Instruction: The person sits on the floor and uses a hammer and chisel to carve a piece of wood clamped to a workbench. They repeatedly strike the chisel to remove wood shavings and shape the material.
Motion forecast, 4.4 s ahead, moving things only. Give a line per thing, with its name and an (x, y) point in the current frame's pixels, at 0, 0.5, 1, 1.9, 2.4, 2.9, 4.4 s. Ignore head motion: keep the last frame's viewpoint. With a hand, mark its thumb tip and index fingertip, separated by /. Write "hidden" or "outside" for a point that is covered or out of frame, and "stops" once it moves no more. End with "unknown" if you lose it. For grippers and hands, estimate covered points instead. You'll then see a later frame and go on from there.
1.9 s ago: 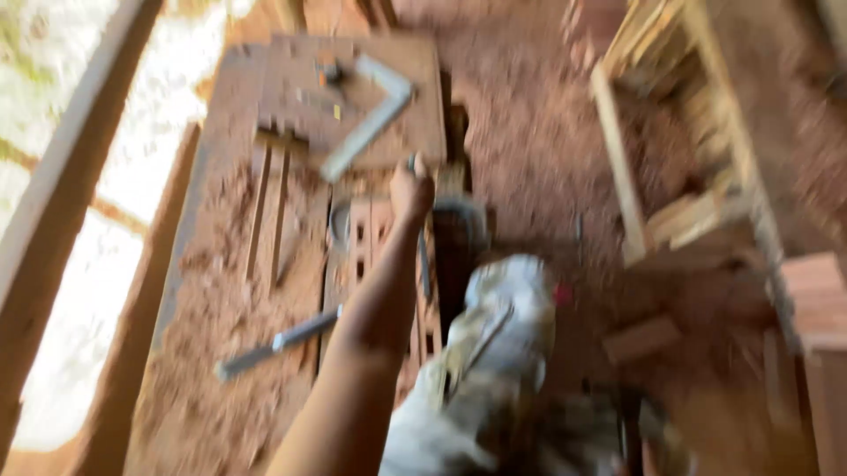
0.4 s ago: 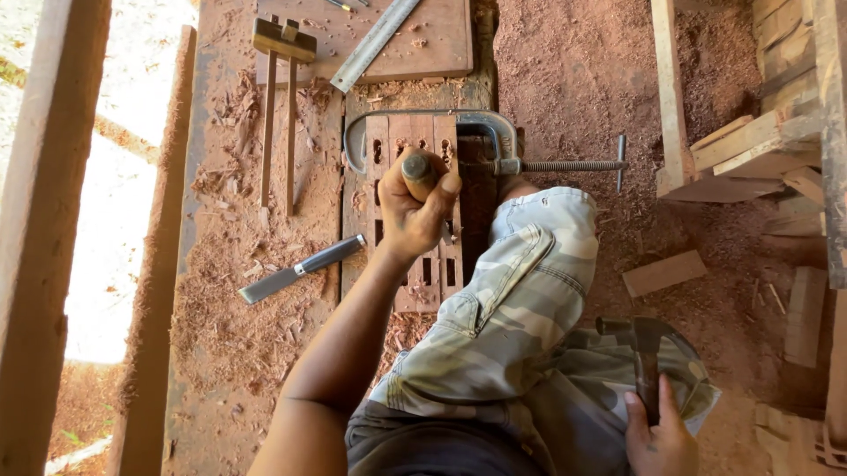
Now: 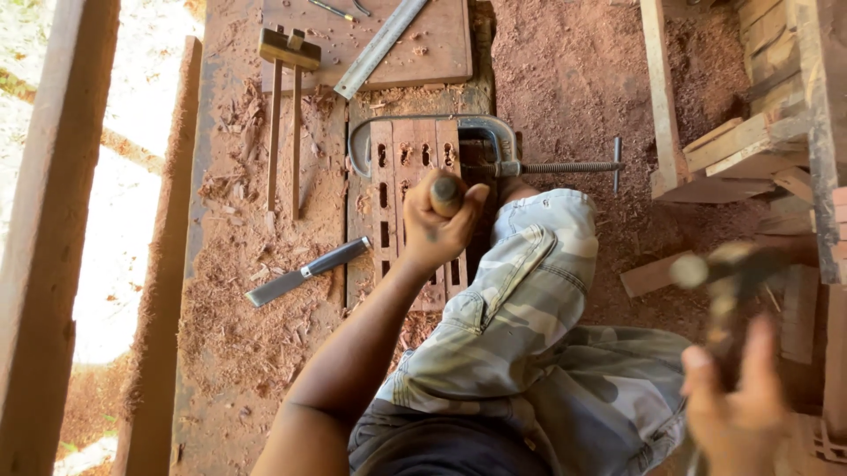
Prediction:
wooden-handled chisel: (445, 198) hidden hidden (460, 261) (456, 340) (327, 197) (431, 175)
claw hammer: (724, 324) (510, 235) (511, 238) (633, 363) (647, 360) (646, 366) (634, 362)
left hand: (481, 190)/(461, 204) (492, 210)/(490, 188) (473, 232)/(470, 221) (481, 259)/(488, 256) (483, 360)/(492, 350) (350, 168)/(335, 164) (427, 185)/(454, 184)
right hand: (703, 353)/(718, 318) (549, 277)/(541, 204) (531, 292)/(527, 232) (619, 397)/(642, 373) (631, 391)/(661, 370) (633, 393)/(658, 374) (624, 391)/(649, 374)

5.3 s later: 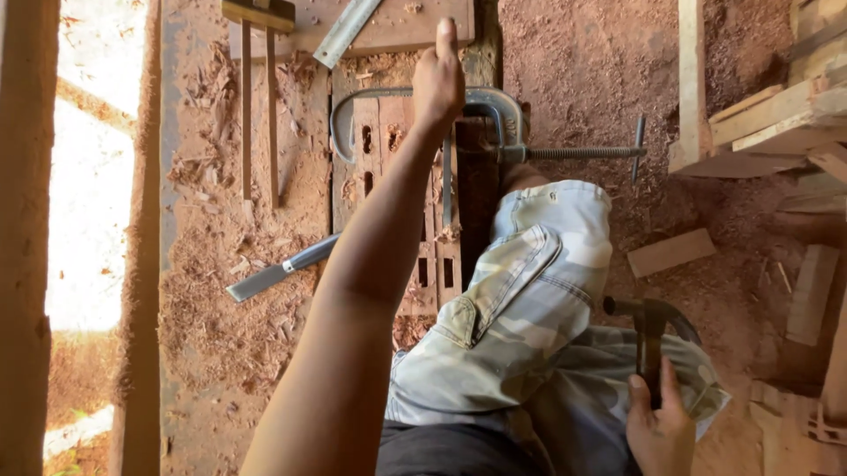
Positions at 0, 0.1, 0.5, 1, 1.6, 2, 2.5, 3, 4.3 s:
wooden-handled chisel: (446, 119) (448, 129) (414, 159) (405, 244) (414, 239) (456, 235) hidden hidden (451, 361)
claw hammer: (648, 353) (649, 356) (645, 355) (636, 349) (651, 359) (703, 374) (555, 288) (525, 301) (675, 381)
left hand: (444, 29)/(454, 72) (445, 36)/(458, 66) (405, 146)/(417, 129) (439, 241)/(437, 228) (460, 230)/(445, 234) (498, 237)/(475, 242) (518, 245)/(507, 243) (499, 246)/(493, 242) (489, 358)/(479, 347)
right hand: (636, 383)/(664, 365) (635, 382)/(663, 366) (633, 379)/(662, 359) (625, 376)/(653, 357) (638, 390)/(665, 370) (672, 408)/(712, 365) (575, 347)/(586, 279) (543, 351)/(550, 282) (653, 405)/(693, 387)

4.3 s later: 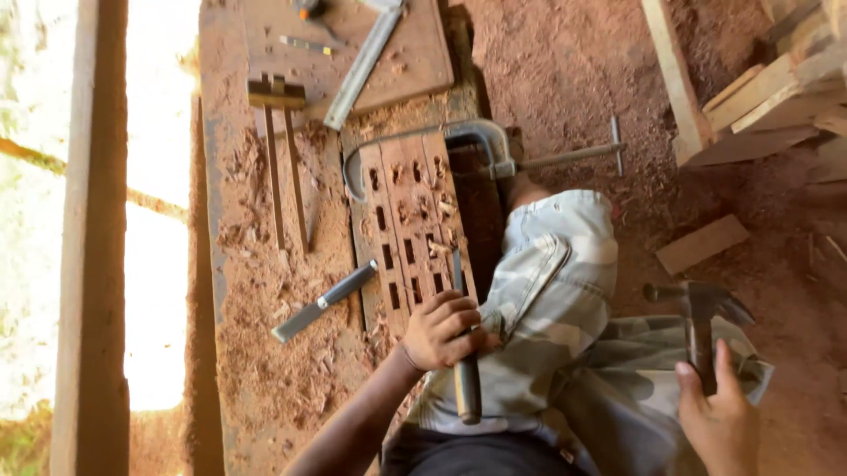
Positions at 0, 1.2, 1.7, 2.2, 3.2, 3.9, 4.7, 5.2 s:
wooden-handled chisel: (463, 337) (372, 222) (445, 219) (444, 189) (442, 141) (399, 178) (407, 264) (376, 190)
claw hammer: (701, 338) (691, 332) (695, 318) (501, 230) (726, 355) (719, 352) (706, 336) (719, 365)
left hand: (498, 329)/(487, 320) (373, 207)/(370, 210) (477, 210)/(461, 219) (483, 203)/(486, 192) (455, 95)/(455, 108) (410, 123)/(421, 107) (443, 243)/(443, 252) (392, 193)/(387, 161)
right hand: (683, 366)/(723, 342) (677, 358)/(702, 333) (686, 350)/(726, 313) (521, 273)/(518, 211) (712, 386)/(747, 357) (703, 381)/(733, 353) (693, 370)/(721, 344) (707, 400)/(732, 372)

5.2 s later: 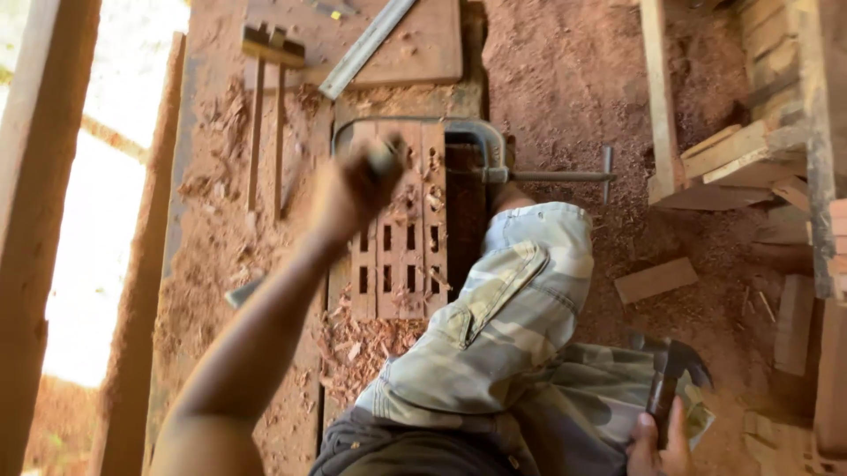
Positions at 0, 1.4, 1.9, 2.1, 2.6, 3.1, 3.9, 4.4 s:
wooden-handled chisel: (377, 165) (426, 219) (438, 189) (427, 212) (410, 176) (393, 125) (378, 184) (384, 244)
claw hammer: (663, 391) (660, 372) (597, 265) (555, 194) (581, 332) (646, 396) (610, 355) (618, 347)
left hand: (393, 171)/(394, 138) (463, 239)/(434, 232) (461, 209)/(451, 200) (451, 228)/(437, 214) (443, 163)/(433, 161) (412, 104)/(412, 121) (373, 182)/(396, 199) (421, 242)/(407, 249)
right hand: (648, 423)/(674, 400) (648, 407)/(684, 377) (697, 276)/(691, 245) (571, 260)/(570, 202) (574, 371)/(590, 309) (627, 424)/(658, 389) (593, 380)/(623, 337) (599, 382)/(628, 332)

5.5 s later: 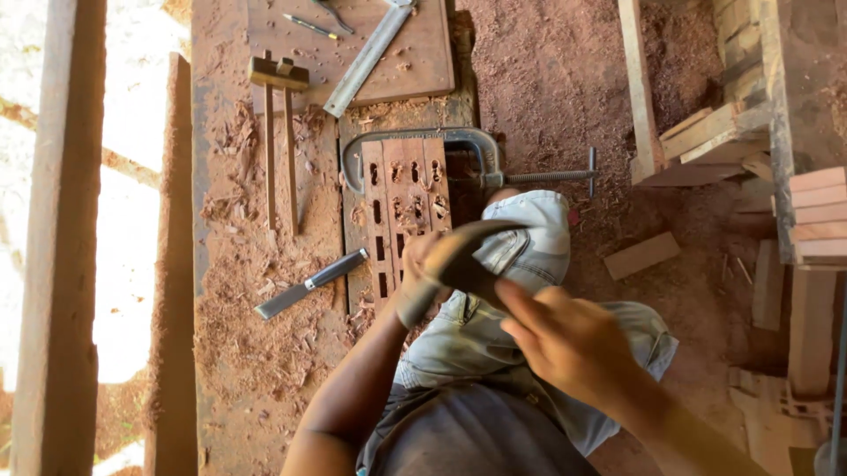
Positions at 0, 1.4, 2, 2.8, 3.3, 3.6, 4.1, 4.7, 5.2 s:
wooden-handled chisel: hidden (450, 298) (406, 191) (440, 250) (432, 161) (443, 158) (403, 144) (428, 173) (443, 163)
claw hammer: (496, 291) (581, 312) (596, 321) (602, 315) (610, 293) (626, 345) (617, 368) (604, 362) (603, 369)
left hand: (461, 273)/(446, 262) (481, 311)/(467, 305) (401, 187)/(408, 182) (440, 229)/(436, 238) (450, 109)/(445, 121) (448, 115)/(453, 131) (427, 119)/(427, 127) (460, 173)/(456, 174) (468, 131)/(469, 138)
right hand: (523, 330)/(522, 292) (573, 339)/(593, 296) (585, 353)/(607, 313) (580, 340)/(607, 294) (589, 320)/(624, 266) (608, 370)/(638, 338) (601, 393)/(628, 370) (590, 385)/(617, 362) (589, 388)/(617, 364)

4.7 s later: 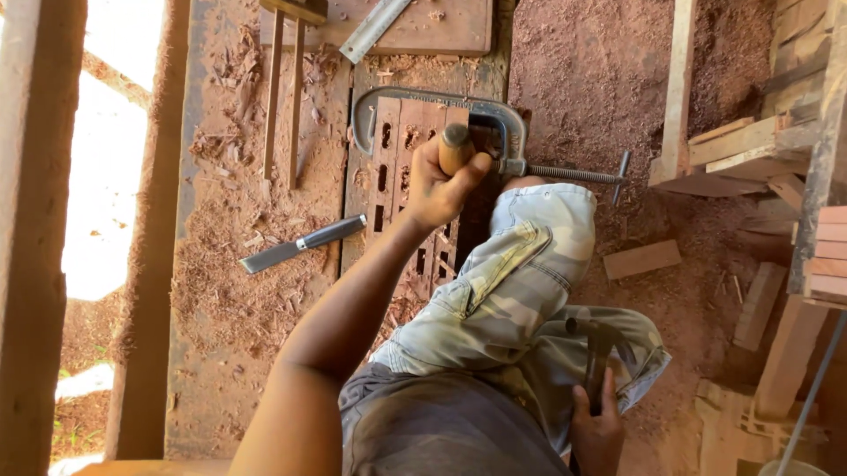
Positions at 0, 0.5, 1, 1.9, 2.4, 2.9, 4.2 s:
wooden-handled chisel: (453, 159) (465, 144) (430, 136) (438, 207) (455, 234) hidden (341, 216)
claw hammer: (596, 373) (593, 379) (591, 369) (595, 377) (644, 382) (529, 316) (618, 363)
left hand: (489, 164)/(483, 164) (498, 113)/(497, 120) (450, 123)/(460, 119) (471, 218)/(469, 189) (492, 241)/(468, 246) (506, 265)/(491, 268) (374, 189)/(362, 184)
right hand: (577, 394)/(608, 374) (576, 396)/(608, 376) (574, 392)/(604, 372) (577, 398)/(607, 377) (619, 398)/(661, 366) (538, 357)/(551, 308) (601, 377)/(630, 362)

